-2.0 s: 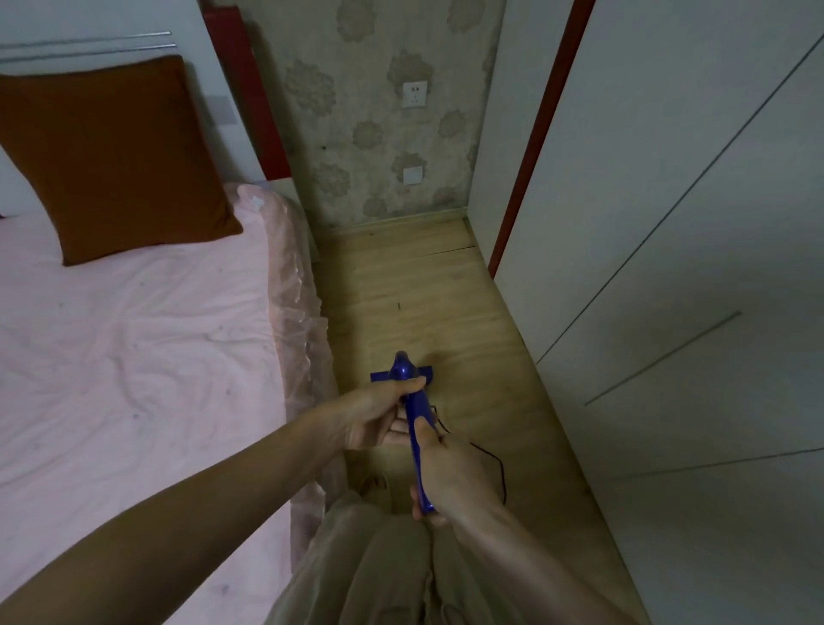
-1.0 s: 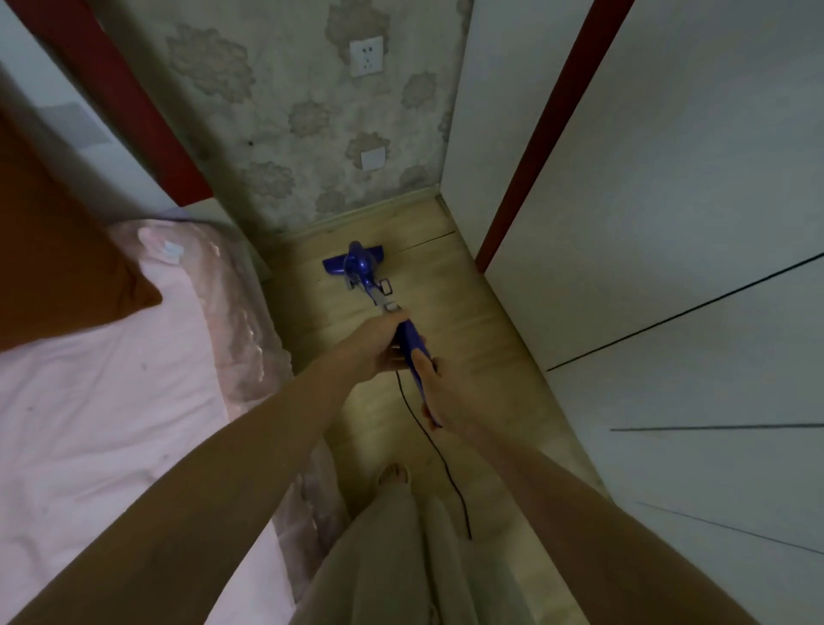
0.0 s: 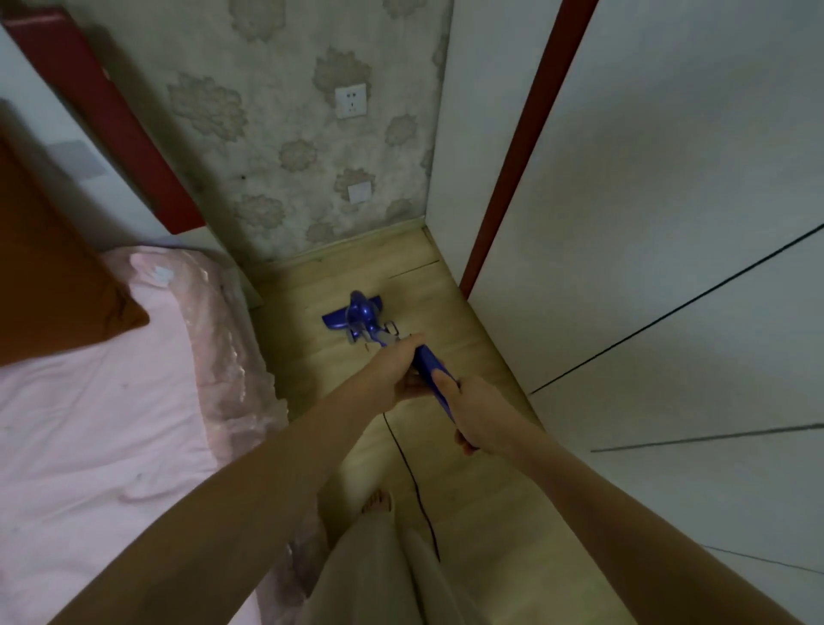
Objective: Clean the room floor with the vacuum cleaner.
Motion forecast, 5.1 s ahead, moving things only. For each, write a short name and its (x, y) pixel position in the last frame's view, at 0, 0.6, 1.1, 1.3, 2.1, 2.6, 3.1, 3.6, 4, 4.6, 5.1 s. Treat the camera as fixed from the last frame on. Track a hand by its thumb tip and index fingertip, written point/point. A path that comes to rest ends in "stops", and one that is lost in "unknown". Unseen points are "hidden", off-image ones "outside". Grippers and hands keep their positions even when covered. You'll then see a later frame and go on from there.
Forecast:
blue stick vacuum cleaner: (385, 338) (488, 584) (446, 477) (431, 385) (408, 285) (455, 386) (535, 601) (507, 476) (490, 384) (483, 288) (480, 258)
left hand: (429, 338)/(433, 352) (507, 545)/(503, 563) (468, 467)/(466, 489) (460, 385)/(463, 406) (435, 298)/(436, 315) (518, 382)/(520, 399) (542, 535)/(545, 579) (525, 452)/(519, 473) (510, 389)/(504, 405) (515, 298)/(507, 309) (501, 273)/(500, 285)
right hand: (435, 368)/(444, 402) outside (465, 540)/(456, 583) (467, 436)/(461, 467) (435, 325)/(435, 357) (534, 422)/(545, 467) outside (529, 517)/(505, 543) (511, 433)/(497, 459) (519, 325)/(514, 357) (509, 292)/(501, 318)

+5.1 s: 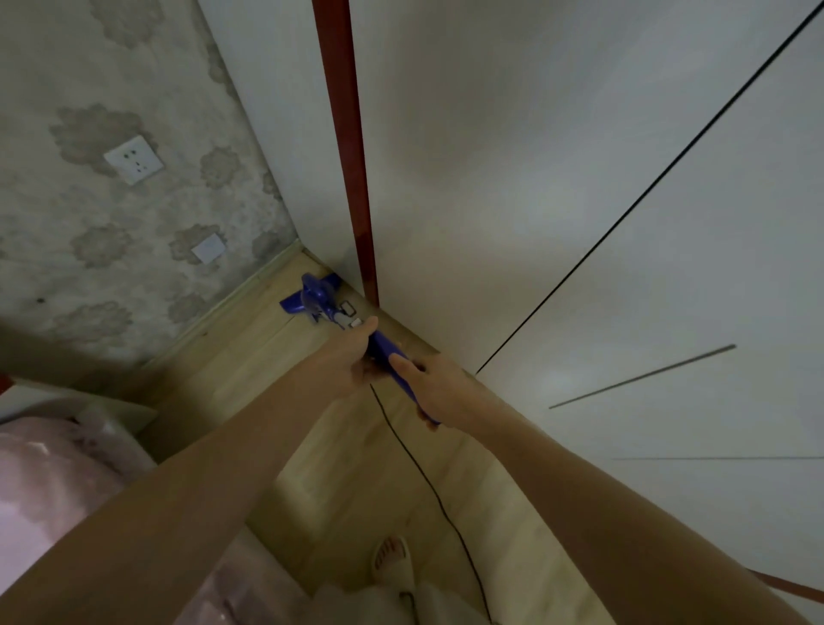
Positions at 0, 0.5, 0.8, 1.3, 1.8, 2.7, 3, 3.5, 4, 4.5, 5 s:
blue stick vacuum cleaner: (348, 321) (338, 316) (353, 342) (464, 488) outside (472, 567) (468, 557) (473, 551) (522, 590) outside (486, 557)
left hand: (380, 323)/(386, 336) (371, 322)/(377, 334) (395, 346)/(398, 357) (531, 489)/(527, 499) outside outside (520, 621)/outside (529, 612)/outside outside outside (520, 440)/(508, 433)
right hand: (394, 354)/(401, 380) (383, 353)/(391, 380) (409, 382)/(417, 406) (572, 556)/(592, 590) outside outside outside outside outside outside (567, 483)/(595, 524)

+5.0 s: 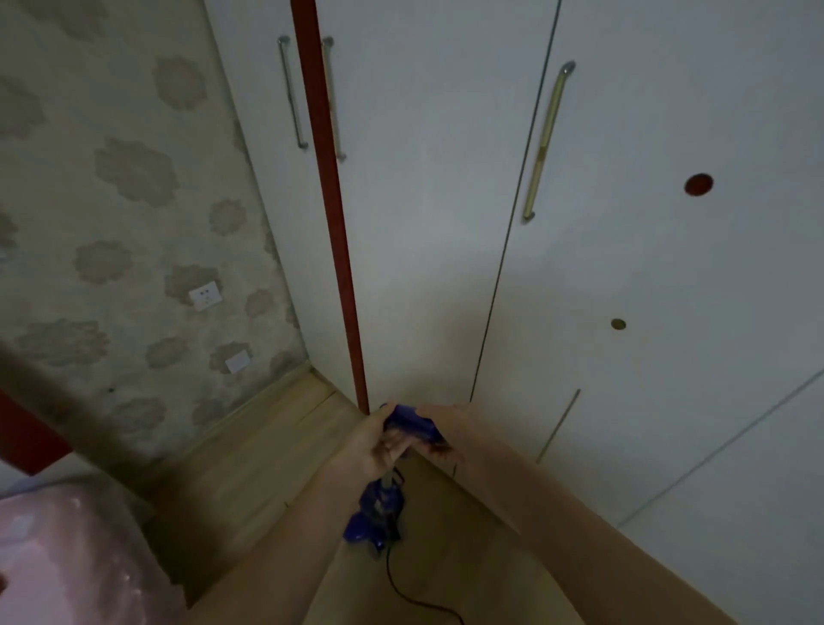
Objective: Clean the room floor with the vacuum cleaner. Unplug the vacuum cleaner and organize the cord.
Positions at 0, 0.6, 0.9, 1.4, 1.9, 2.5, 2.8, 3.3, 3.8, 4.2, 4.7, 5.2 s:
blue stick vacuum cleaner: (386, 487) (381, 456) (382, 459) (349, 450) stops
left hand: (402, 404)/(406, 415) (368, 354)/(370, 361) (365, 358)/(373, 367) (461, 459)/(462, 470) outside unknown
right hand: (416, 412)/(425, 426) (372, 343)/(372, 356) (372, 349)/(373, 363) (503, 452)/(501, 471) outside unknown

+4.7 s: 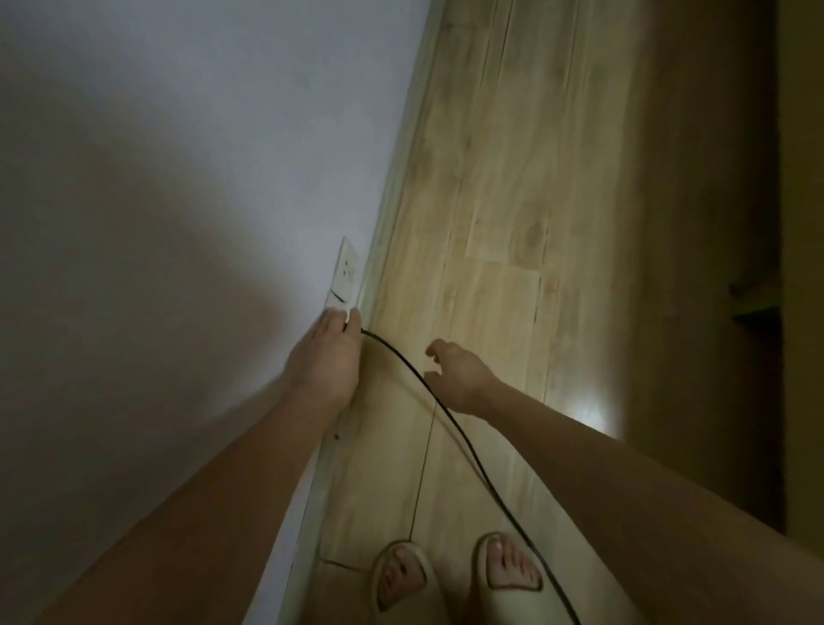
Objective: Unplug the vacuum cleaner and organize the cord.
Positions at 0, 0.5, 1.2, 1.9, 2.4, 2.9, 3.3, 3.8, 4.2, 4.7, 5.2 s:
black power cord: (463, 438) (408, 344) (492, 486) outside outside outside outside outside outside outside outside
left hand: (341, 349)/(351, 302) (358, 328)/(360, 335) (427, 478)/(426, 483) outside unknown
right hand: (426, 368)/(428, 346) (421, 348)/(423, 364) (505, 482)/(497, 464) unknown

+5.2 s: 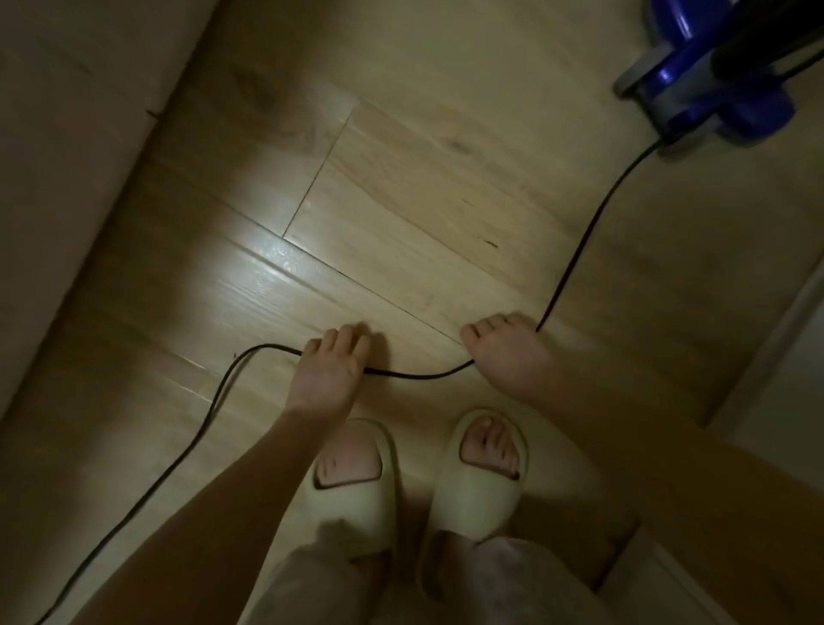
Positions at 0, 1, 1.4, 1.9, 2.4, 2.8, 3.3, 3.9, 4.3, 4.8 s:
black power cord: (418, 376) outside hidden hidden hidden hidden hidden hidden hidden hidden

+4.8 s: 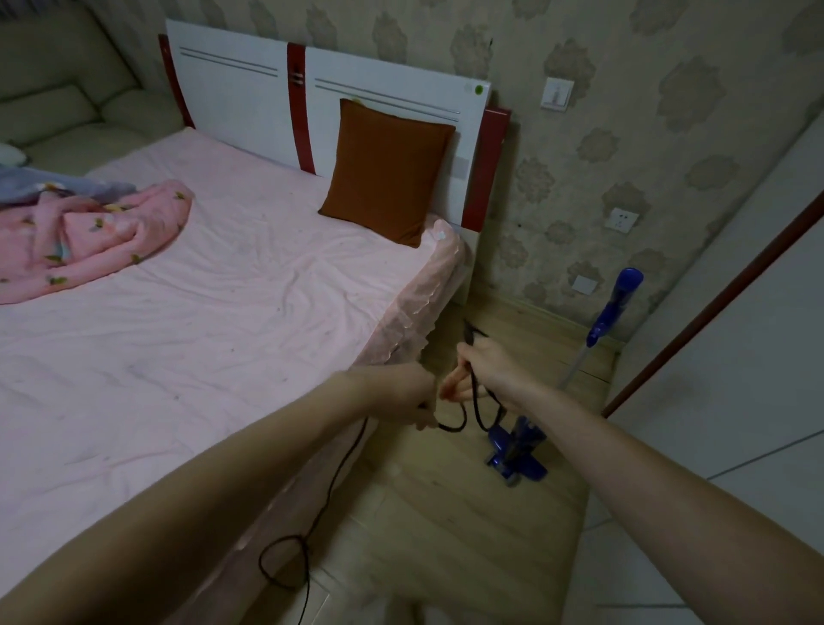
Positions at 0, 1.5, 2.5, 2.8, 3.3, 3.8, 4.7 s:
black power cord: (466, 415) (490, 304) (499, 303) (453, 334) (475, 385) (476, 378) (484, 358)
left hand: (434, 410)/(417, 418) (374, 378)/(374, 379) (414, 344)/(423, 350) (479, 364)/(489, 397) (454, 370)/(443, 397) (403, 392)/(395, 408) (394, 396)/(410, 397)
right hand: (458, 344)/(457, 365) (539, 279)/(537, 311) (529, 298)/(518, 319) (471, 317)/(466, 342) (483, 358)/(484, 386) (487, 358)/(502, 368) (542, 315)/(535, 341)

